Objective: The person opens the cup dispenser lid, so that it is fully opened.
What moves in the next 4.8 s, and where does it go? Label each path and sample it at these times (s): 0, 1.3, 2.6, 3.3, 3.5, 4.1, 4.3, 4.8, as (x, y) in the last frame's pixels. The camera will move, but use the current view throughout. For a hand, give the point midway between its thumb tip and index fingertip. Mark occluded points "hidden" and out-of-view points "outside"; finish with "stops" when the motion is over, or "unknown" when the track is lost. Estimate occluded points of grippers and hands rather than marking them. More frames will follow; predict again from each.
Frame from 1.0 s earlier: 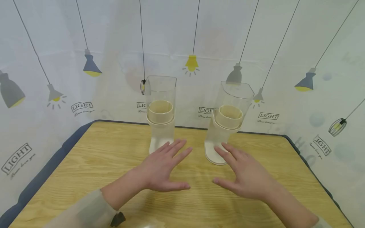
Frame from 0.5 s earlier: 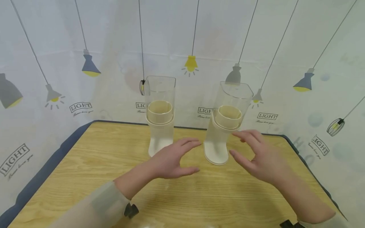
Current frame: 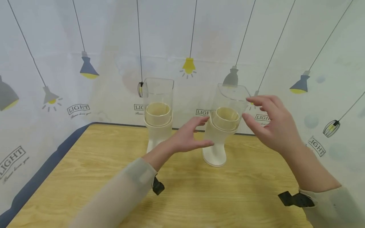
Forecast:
left hand: (210, 128) (218, 115) (221, 122) stops
right hand: (243, 110) (234, 105) (231, 107) (230, 105) (228, 105) (227, 101) (227, 102) (228, 98)

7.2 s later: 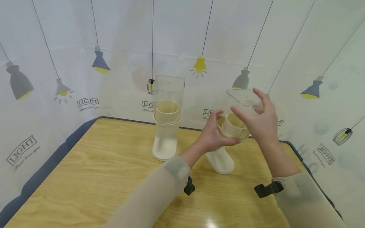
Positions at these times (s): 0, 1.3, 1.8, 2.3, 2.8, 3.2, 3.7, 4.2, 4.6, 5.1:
clear plastic dispenser lid: (240, 113) (238, 114) (240, 114) (239, 113) (242, 113) (241, 113) (240, 113) (243, 112) (250, 104) (287, 98)
right hand: (239, 98) (235, 100) (238, 99) (236, 98) (240, 97) (238, 97) (237, 97) (241, 96) (252, 87) (288, 83)

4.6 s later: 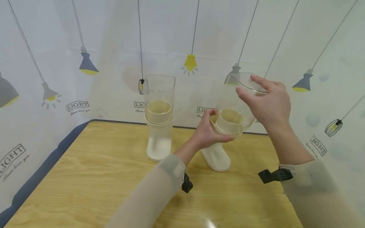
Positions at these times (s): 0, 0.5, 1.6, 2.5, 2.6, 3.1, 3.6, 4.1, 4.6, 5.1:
clear plastic dispenser lid: (241, 100) (278, 93) (295, 125) (293, 127) (291, 128) (285, 136) (279, 140) (276, 142) stops
left hand: (224, 123) (222, 123) (219, 122) (218, 119) stops
right hand: (242, 83) (277, 77) (300, 109) (299, 113) (296, 114) (288, 121) (280, 126) (277, 128) stops

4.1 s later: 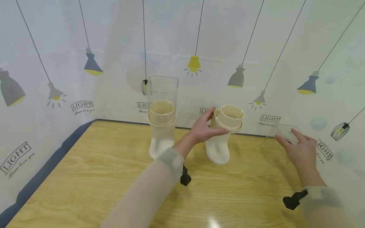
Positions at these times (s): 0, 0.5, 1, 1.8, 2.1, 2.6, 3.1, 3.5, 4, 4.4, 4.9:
right hand: (281, 131) (281, 132) (281, 132) (268, 131) (253, 137) (224, 134) (189, 110) (170, 96) (162, 94) (163, 97) (168, 99)

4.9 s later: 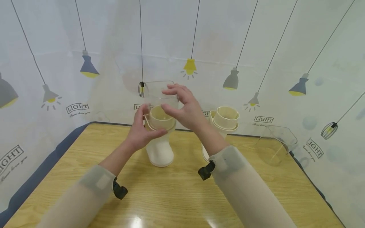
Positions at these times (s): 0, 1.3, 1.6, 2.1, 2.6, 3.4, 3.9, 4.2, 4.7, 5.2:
right hand: (165, 100) (161, 100) (159, 100) (160, 97) (161, 93) (160, 93) (162, 91) (161, 96) stops

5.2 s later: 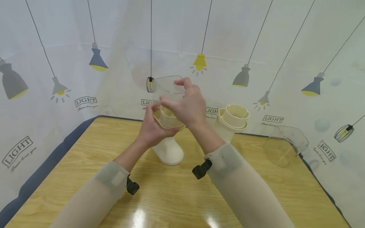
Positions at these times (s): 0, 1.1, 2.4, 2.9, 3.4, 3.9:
clear plastic dispenser lid: (172, 101) (171, 100) (174, 100) (175, 96) (185, 90) (230, 97)
right hand: (169, 92) (169, 91) (174, 88) (175, 86) (189, 81) (227, 86)

